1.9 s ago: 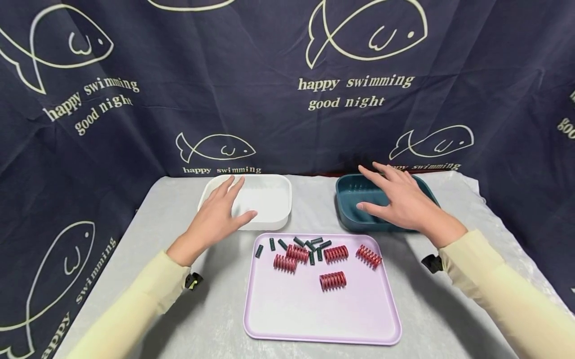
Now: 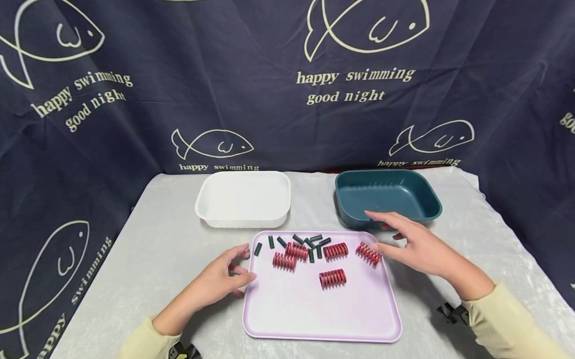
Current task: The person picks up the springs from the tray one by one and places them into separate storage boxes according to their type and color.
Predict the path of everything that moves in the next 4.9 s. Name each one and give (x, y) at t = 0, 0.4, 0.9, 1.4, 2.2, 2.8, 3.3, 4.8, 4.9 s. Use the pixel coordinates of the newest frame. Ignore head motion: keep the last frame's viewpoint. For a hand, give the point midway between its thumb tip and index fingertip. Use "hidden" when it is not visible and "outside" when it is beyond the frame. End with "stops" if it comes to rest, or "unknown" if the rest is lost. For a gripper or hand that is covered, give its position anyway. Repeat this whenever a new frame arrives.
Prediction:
red coil spring: (368, 253) (368, 253) (368, 253) (369, 252) (369, 251) (355, 238) (336, 214) (251, 187) (248, 188)
right hand: (376, 230) (377, 232) (374, 241) (368, 248) (367, 250) (357, 236) (338, 213) (254, 189) (250, 191)

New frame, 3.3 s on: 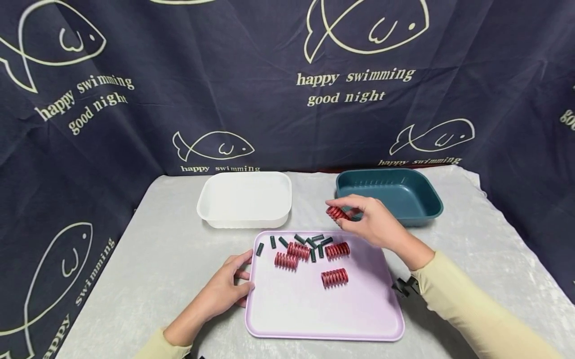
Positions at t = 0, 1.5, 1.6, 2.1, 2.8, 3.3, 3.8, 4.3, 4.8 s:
red coil spring: (337, 214) (253, 188) (250, 189) (241, 199) (242, 210) (243, 215) stops
right hand: (339, 213) (255, 190) (252, 192) (244, 201) (246, 210) (247, 200) (262, 192) (290, 198) (316, 213)

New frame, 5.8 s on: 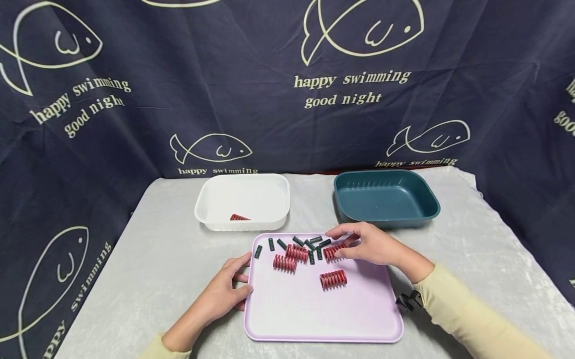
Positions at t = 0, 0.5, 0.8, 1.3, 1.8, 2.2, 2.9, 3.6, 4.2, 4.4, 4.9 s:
red coil spring: (334, 252) (334, 252) (337, 254) (336, 250) (321, 236) (305, 215) (273, 193) (247, 192) (240, 202) (240, 205) (241, 209)
right hand: (337, 247) (338, 252) (339, 255) (339, 252) (324, 237) (307, 216) (276, 193) (249, 193) (244, 202) (245, 205) (247, 209)

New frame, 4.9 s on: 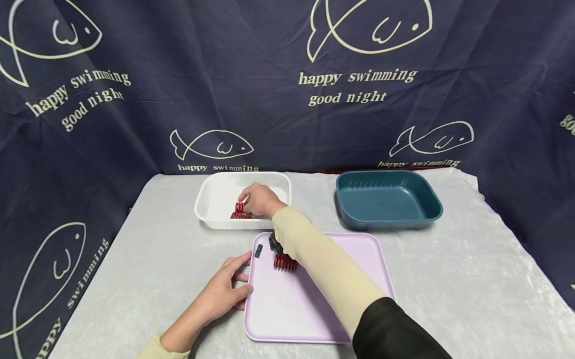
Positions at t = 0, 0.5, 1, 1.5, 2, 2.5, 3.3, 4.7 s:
right hand: (248, 207) (247, 201) (262, 188) (294, 195) (347, 215) (381, 232) (396, 254) (397, 261)

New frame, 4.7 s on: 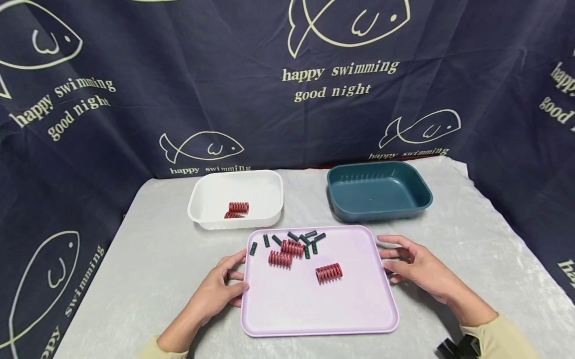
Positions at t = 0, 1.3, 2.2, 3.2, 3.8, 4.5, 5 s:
small dark green spring: (266, 240) (266, 240) (266, 240) (266, 240) (267, 241) (297, 222) (332, 204)
left hand: (252, 270) (252, 268) (266, 245) (274, 241) (273, 244) (303, 224) (339, 206)
right hand: (387, 251) (384, 263) stops

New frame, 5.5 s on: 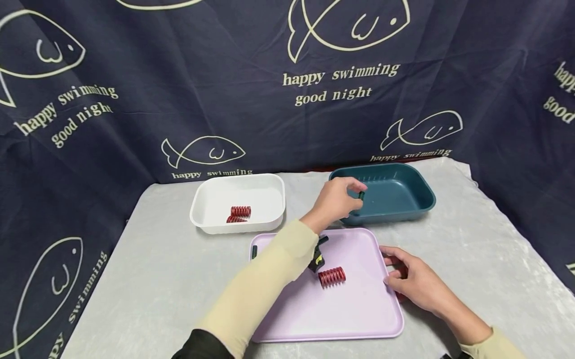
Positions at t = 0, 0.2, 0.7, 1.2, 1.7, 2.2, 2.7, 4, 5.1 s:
small dark green spring: (361, 196) (368, 194) (365, 200) (361, 206) (357, 213) stops
left hand: (371, 196) (378, 194) (378, 199) (374, 198) (379, 192) (360, 197) (321, 218) (262, 251) (267, 243)

